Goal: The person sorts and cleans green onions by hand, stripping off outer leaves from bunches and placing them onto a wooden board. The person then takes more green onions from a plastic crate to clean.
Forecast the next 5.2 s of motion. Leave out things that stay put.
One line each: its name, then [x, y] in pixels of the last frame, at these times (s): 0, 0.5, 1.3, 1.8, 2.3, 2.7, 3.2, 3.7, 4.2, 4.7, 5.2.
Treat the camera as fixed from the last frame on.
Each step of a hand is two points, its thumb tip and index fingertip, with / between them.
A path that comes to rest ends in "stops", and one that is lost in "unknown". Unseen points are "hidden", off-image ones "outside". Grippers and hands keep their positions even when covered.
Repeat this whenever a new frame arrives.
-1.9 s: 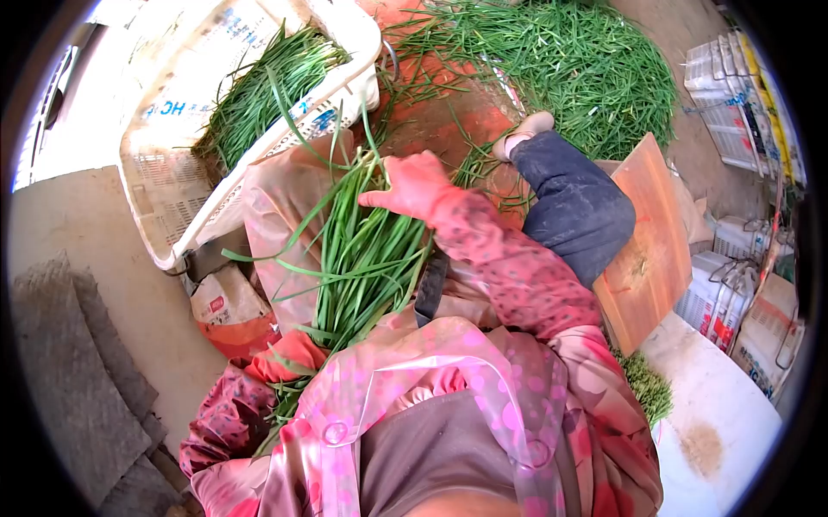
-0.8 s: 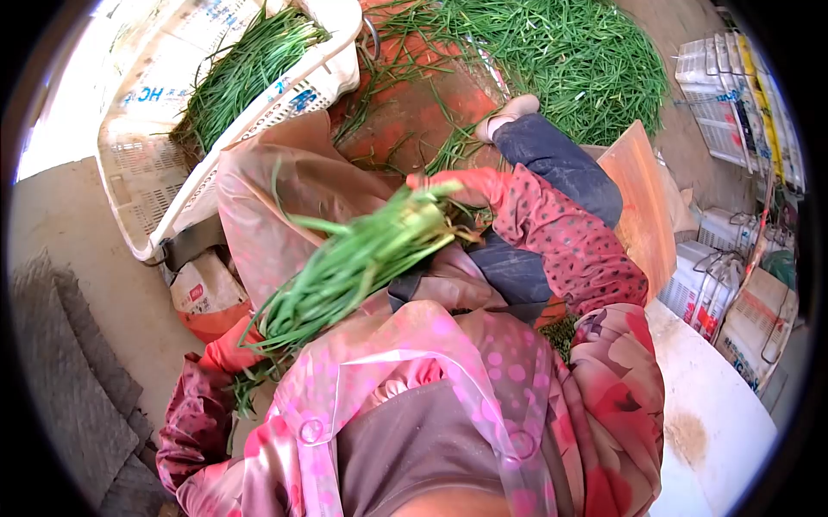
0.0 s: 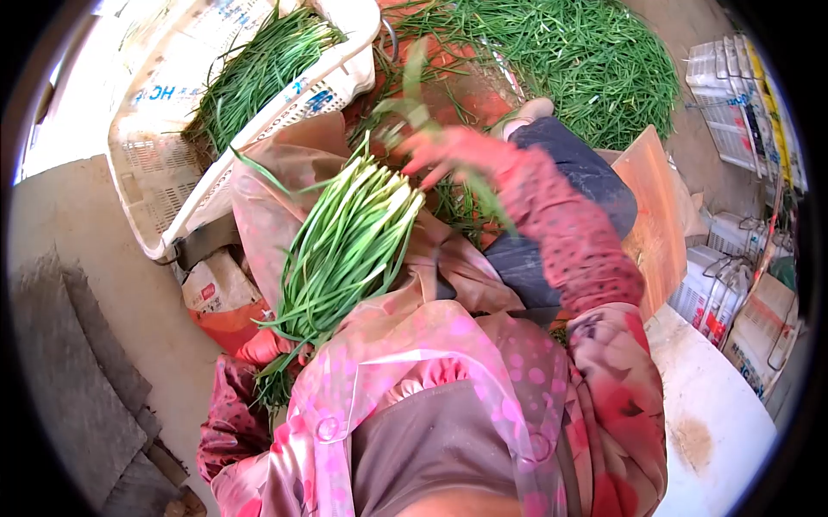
bunch of green onions: [343, 252] [320, 203] [307, 217] [306, 217] [308, 219] [316, 209] [319, 222] [324, 217] [342, 237] [349, 251] [365, 188]
left hand: [306, 353]/[312, 336] [292, 292]/[296, 270] [283, 301]/[286, 310] [291, 306]/[289, 304] [280, 303]/[281, 295] [288, 300]/[289, 283] [288, 313]/[287, 301] [287, 319]/[297, 300] [291, 311]/[296, 293] [261, 273]/[267, 244] [282, 293]/[280, 239]
right hand: [414, 155]/[409, 156] [487, 97]/[475, 106] [436, 148]/[426, 166] [411, 184]/[397, 202] [557, 63]/[516, 60] [445, 128]/[443, 123] [487, 88]/[476, 85] [402, 112]/[392, 99] [388, 115]/[401, 115] [428, 189]/[433, 185] [392, 146]/[367, 159]

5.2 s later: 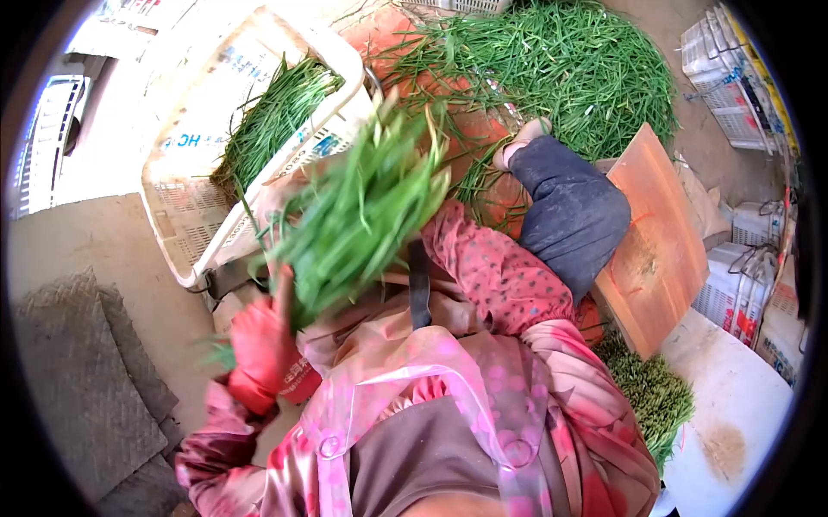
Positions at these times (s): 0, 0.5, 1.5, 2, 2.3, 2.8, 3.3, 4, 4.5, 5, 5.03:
bunch of green onions: [356, 220] [361, 248] [366, 261] [368, 262] [371, 262] [374, 268] [374, 264] [384, 267] [394, 275] [375, 271] [377, 271]
left hand: [288, 312]/[283, 264] [326, 251]/[292, 181] [338, 252]/[370, 249] [331, 258]/[354, 253] [332, 257]/[358, 251] [358, 270]/[365, 254] [354, 269]/[360, 252] [368, 276]/[375, 259] [375, 279]/[387, 267] [365, 280]/[376, 252] [365, 280]/[376, 255]
right hand: [377, 181]/[361, 194] [383, 162]/[340, 171] [543, 71]/[541, 65] [432, 163]/[435, 166] [399, 170]/[388, 156] [395, 211]/[398, 206] [572, 65]/[571, 67] [373, 187]/[370, 148] [349, 213]/[348, 196] [424, 254]/[441, 236] [420, 252]/[432, 235]

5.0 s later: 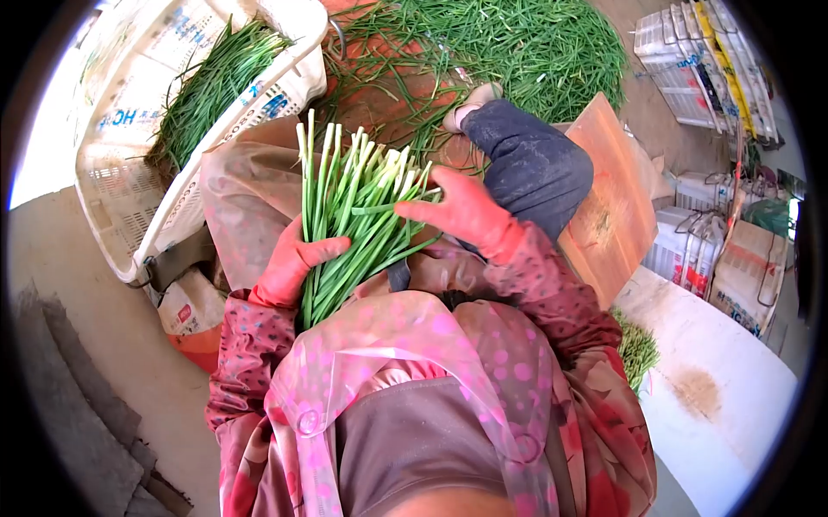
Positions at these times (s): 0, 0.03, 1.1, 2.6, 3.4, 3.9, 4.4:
bunch of green onions: [353, 226] [354, 226] [331, 229] stops
left hand: [345, 236]/[350, 207] [344, 237]/[349, 210] [312, 239]/[323, 226] [307, 242]/[322, 228] [325, 235]/[320, 222] [328, 239]/[324, 226] [327, 239]/[327, 227]
right hand: [403, 206]/[415, 189] [398, 204]/[406, 188] [373, 166]/[390, 153] [363, 172]/[365, 164] [340, 174]/[358, 139] [435, 59]/[437, 47] [444, 73]/[446, 63]

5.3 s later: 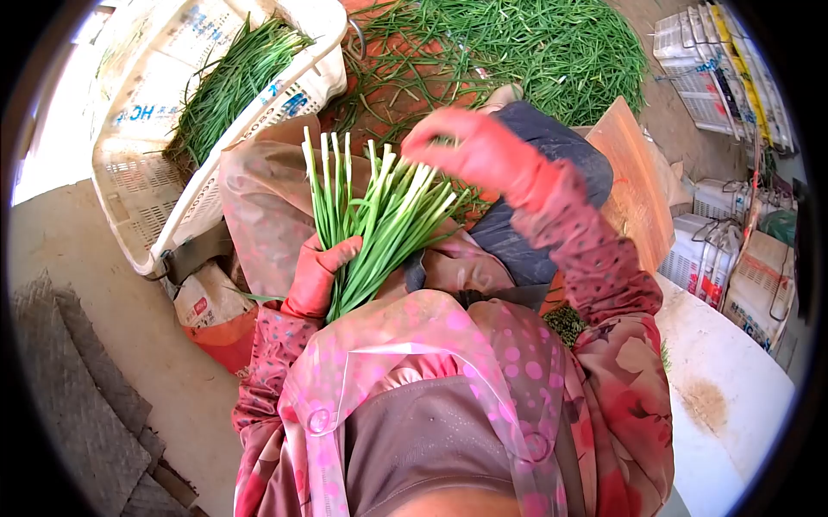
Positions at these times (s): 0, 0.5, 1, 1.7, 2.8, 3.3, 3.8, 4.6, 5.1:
bunch of green onions: [373, 226] [369, 235] [367, 237] [365, 227] [360, 231] [362, 231] [362, 230] [351, 228] [364, 226]
left hand: [359, 241]/[364, 229] [356, 240]/[363, 228] [356, 239]/[360, 227] [343, 232]/[350, 226] [348, 266]/[362, 242] [352, 266]/[367, 241] [352, 262]/[368, 238] [348, 257]/[353, 226] [367, 263]/[369, 229]
right hand: [412, 156]/[415, 143] [378, 181]/[383, 154] [366, 181]/[378, 167] [590, 20]/[588, 32] [527, 49]/[511, 45] [517, 58]/[502, 55] [439, 168]/[436, 192] [574, 90]/[568, 84] [425, 172]/[432, 173]

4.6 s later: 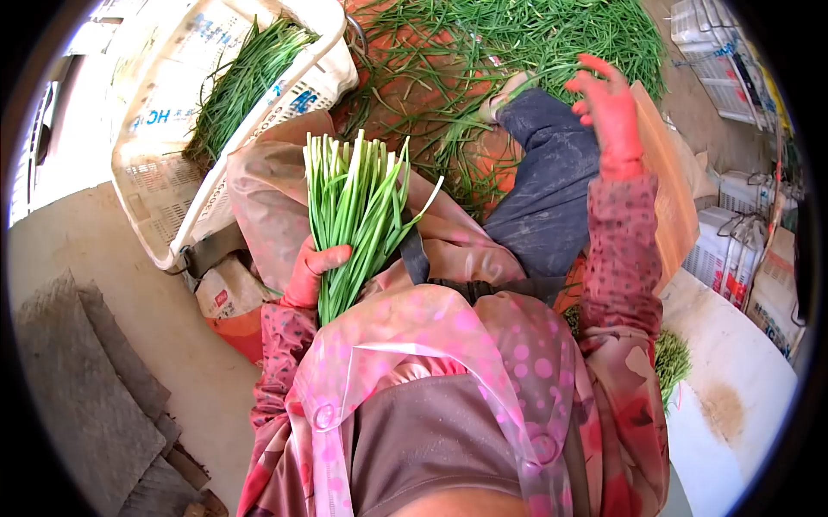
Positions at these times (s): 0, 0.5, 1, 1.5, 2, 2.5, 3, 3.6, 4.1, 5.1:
bunch of green onions: [353, 222] [365, 220] [345, 215] [355, 228] [355, 243] [451, 112] [363, 108] [420, 100] [410, 103] [335, 229]
left hand: [348, 251]/[357, 220] [367, 257]/[372, 222] [349, 245]/[355, 211] [349, 185]/[360, 166] [365, 181]/[378, 186] [349, 235]/[354, 225] [369, 90]/[461, 116] [436, 170]/[450, 170] [428, 194]/[431, 187] [311, 347]/[317, 330]
right hand: [580, 71]/[574, 66] [428, 163]/[435, 165] [449, 161]/[445, 139] [367, 145]/[362, 125] [359, 159]/[357, 134] outside [382, 112]/[391, 97] [396, 240]/[393, 231] [436, 100]/[441, 86] [498, 89]/[502, 84]

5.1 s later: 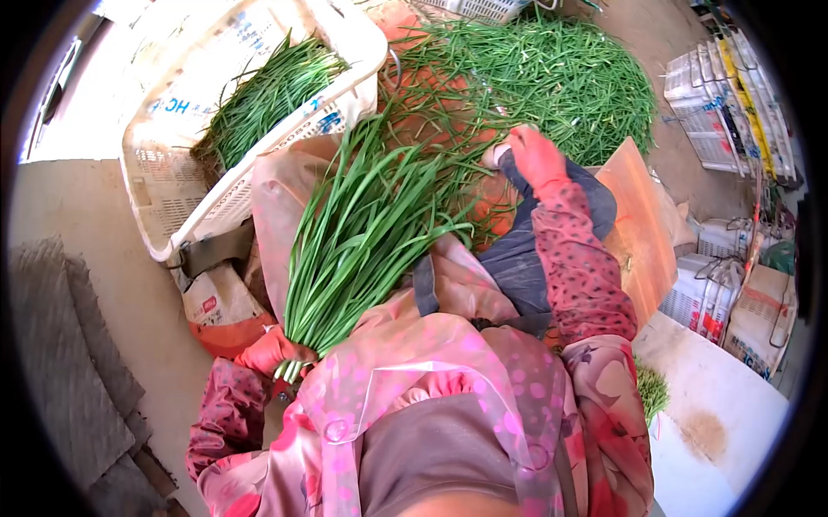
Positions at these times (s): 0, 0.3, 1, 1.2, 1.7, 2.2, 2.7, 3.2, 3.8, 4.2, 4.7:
bunch of green onions: [352, 246] [343, 263] [344, 256] [347, 257] [345, 268] [337, 273] [361, 199] [375, 197] [536, 155] [643, 243] [629, 228]
left hand: [314, 358]/[321, 343] [315, 361]/[321, 348] [317, 367]/[325, 337] [317, 367]/[326, 335] [319, 364]/[330, 334] [309, 367]/[314, 359] [346, 308]/[349, 306] [329, 308]/[339, 304] [310, 175]/[385, 202] [437, 231]/[444, 242] [442, 234]/[446, 239]
right hand: [511, 138]/[514, 133] [363, 222]/[336, 212] [411, 212]/[413, 216] [405, 237]/[406, 231] [367, 194]/[381, 188] [388, 216]/[383, 192] [337, 254]/[317, 240] [333, 288]/[280, 270] [543, 157]/[540, 148] [643, 251]/[651, 246] [624, 233]/[632, 230]

